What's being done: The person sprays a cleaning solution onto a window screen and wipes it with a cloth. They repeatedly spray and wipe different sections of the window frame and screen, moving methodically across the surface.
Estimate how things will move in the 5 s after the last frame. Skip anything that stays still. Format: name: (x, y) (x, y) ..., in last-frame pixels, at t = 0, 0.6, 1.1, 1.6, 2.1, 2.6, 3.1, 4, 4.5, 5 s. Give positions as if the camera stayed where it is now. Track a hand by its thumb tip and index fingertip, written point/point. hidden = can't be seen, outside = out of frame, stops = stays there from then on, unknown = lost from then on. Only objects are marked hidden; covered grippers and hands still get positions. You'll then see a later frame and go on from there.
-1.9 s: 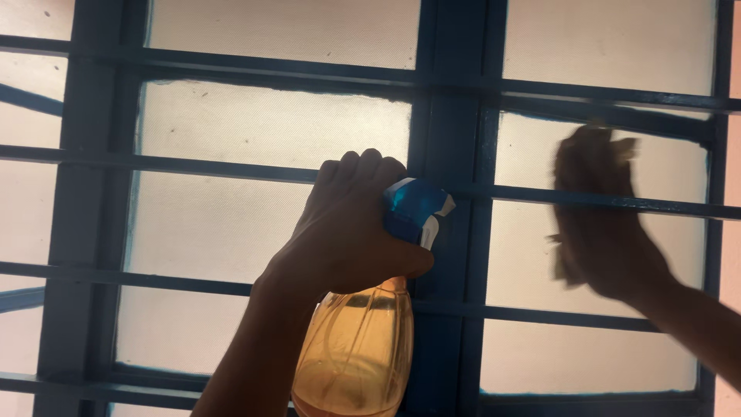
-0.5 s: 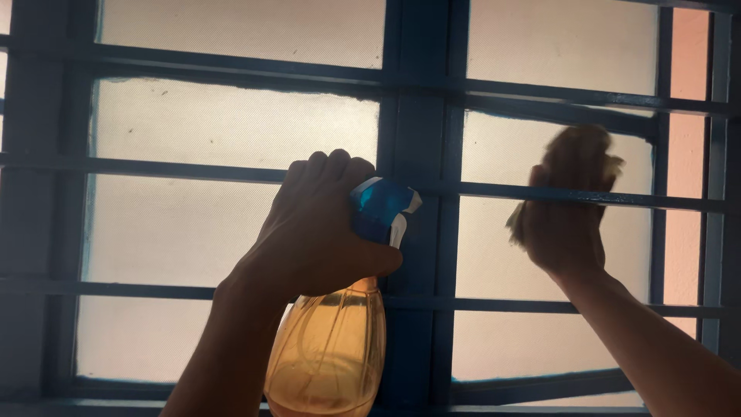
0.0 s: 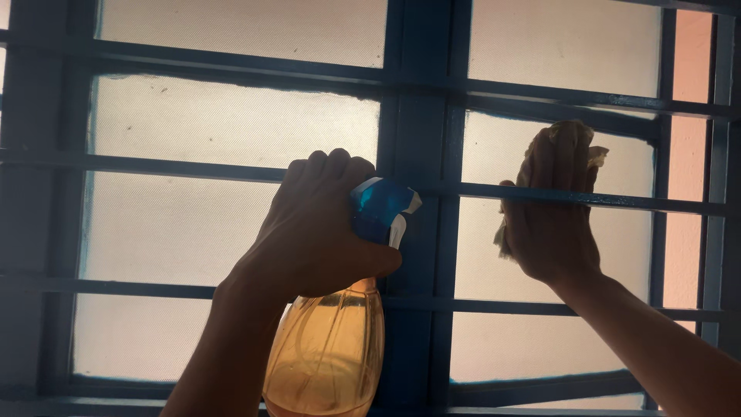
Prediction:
yellowish cleaning cloth: (549, 189) (535, 190) (575, 199) (599, 204) (585, 193) (556, 194) (557, 193) (541, 201) (578, 199) (586, 197)
right hand: (506, 195)/(550, 143) (496, 204)/(523, 152) (534, 187)/(569, 152) (563, 192)/(593, 163) (556, 183)/(588, 141) (522, 198)/(534, 145) (526, 198)/(540, 147) (516, 201)/(526, 153) (542, 191)/(568, 146) (557, 187)/(579, 142)

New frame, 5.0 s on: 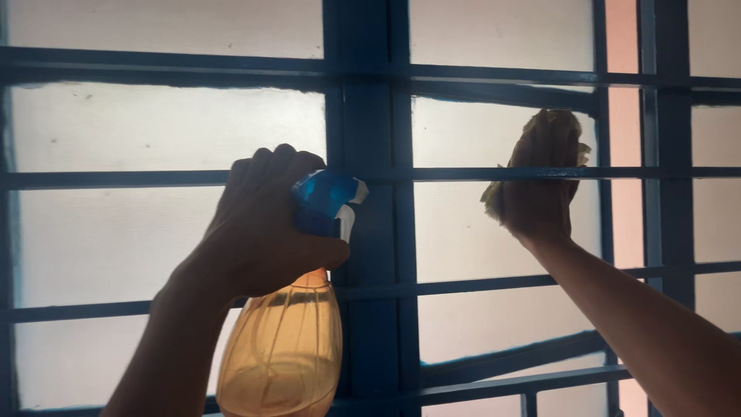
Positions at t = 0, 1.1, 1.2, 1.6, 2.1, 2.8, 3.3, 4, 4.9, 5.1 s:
yellowish cleaning cloth: (538, 171) (527, 164) (556, 162) (506, 171) (494, 182) (538, 164) (497, 176) (522, 169) (488, 180) (514, 166)
left hand: (344, 260)/(321, 193) (344, 258)/(324, 179) (345, 258)/(326, 180) (345, 257)/(325, 174) (347, 258)/(326, 179) (350, 257)/(326, 187) (346, 257)/(326, 183) stops
right hand: (512, 165)/(527, 119) (505, 166)/(503, 125) (526, 152)/(529, 110) (488, 183)/(480, 134) (480, 189)/(466, 150) (515, 161)/(512, 118) (481, 185)/(471, 140) (497, 175)/(495, 121) (475, 191)/(462, 147) (489, 173)/(476, 125)

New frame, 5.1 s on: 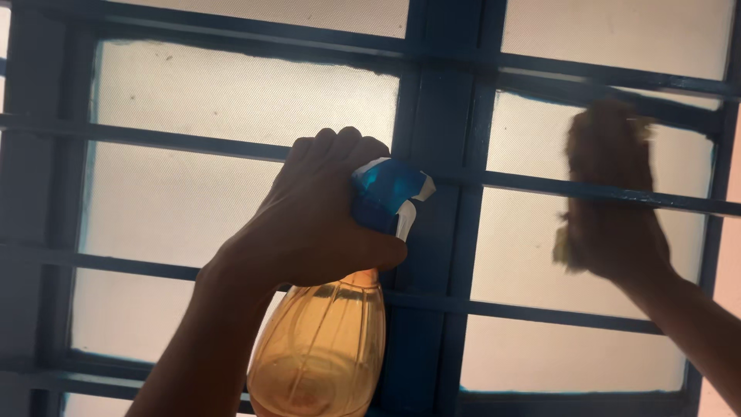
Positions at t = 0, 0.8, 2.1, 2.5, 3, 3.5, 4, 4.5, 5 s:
yellowish cleaning cloth: (602, 185) (617, 182) (638, 186) (559, 195) (533, 207) (537, 190) (527, 189) (581, 210) (598, 241)
left hand: (398, 259)/(386, 171) (391, 260)/(384, 185) (395, 254)/(384, 165) (395, 254)/(386, 168) (398, 255)/(387, 168) (398, 249)/(386, 171) stops
right hand: (567, 189)/(563, 131) (575, 179)/(593, 120) (602, 180)/(619, 120) (537, 219)/(533, 157) (511, 233)/(499, 183) (498, 196)/(512, 126) (485, 207)/(499, 138) (523, 213)/(547, 179) (541, 234)/(556, 210)

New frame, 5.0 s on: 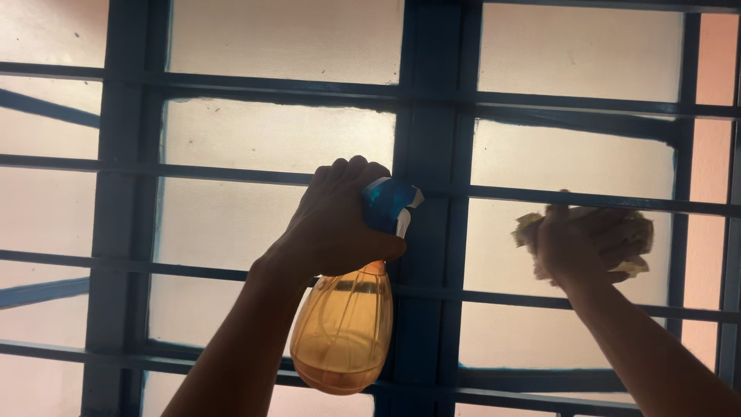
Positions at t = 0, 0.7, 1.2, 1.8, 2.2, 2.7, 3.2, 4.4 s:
yellowish cleaning cloth: (587, 241) (562, 245) (591, 226) (573, 210) (583, 203) (574, 217) (569, 214) (556, 190)
right hand: (536, 236)/(548, 214) (517, 248)/(527, 208) (546, 234)/(558, 201) (541, 230)/(556, 173) (555, 204)/(576, 171) (547, 221)/(569, 203) (536, 219)/(554, 192) (529, 195)/(544, 154)

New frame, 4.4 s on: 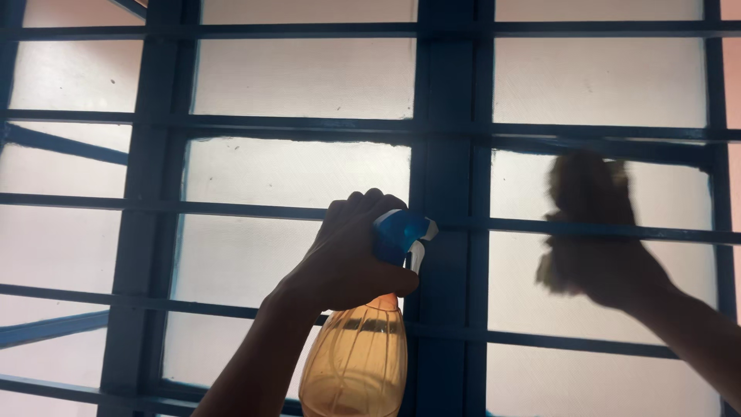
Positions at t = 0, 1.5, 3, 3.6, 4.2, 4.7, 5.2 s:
orange spray bottle with blue nozzle: (360, 327) (364, 329) (362, 333) (364, 330) (372, 331) (376, 334) (378, 336)
yellowish cleaning cloth: (582, 221) (562, 217) (610, 223) (629, 220) (613, 220) (564, 232) (599, 223)
right hand: (553, 226)/(566, 183) (525, 229)/(526, 179) (566, 223)/(589, 188) (584, 214)/(615, 168) (575, 218)/(592, 176) (534, 231)/(539, 184) (563, 229)/(583, 176)

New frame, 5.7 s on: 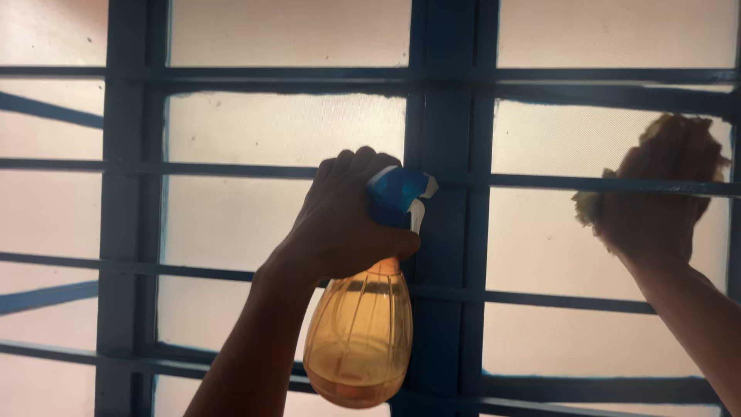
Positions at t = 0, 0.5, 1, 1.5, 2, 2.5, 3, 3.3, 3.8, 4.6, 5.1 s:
yellowish cleaning cloth: (653, 180) (651, 179) (596, 179) (590, 183) (654, 188) (653, 188) (601, 179) (657, 190) (643, 183) (653, 184) (636, 177)
right hand: (603, 170)/(648, 126) (607, 171)/(657, 134) (567, 185)/(582, 129) (566, 185)/(579, 138) (623, 173)/(661, 142) (612, 177)/(657, 134) (565, 195)/(593, 134) (609, 179)/(664, 139) (598, 184)/(633, 122) (604, 170)/(649, 120) (587, 185)/(619, 125)

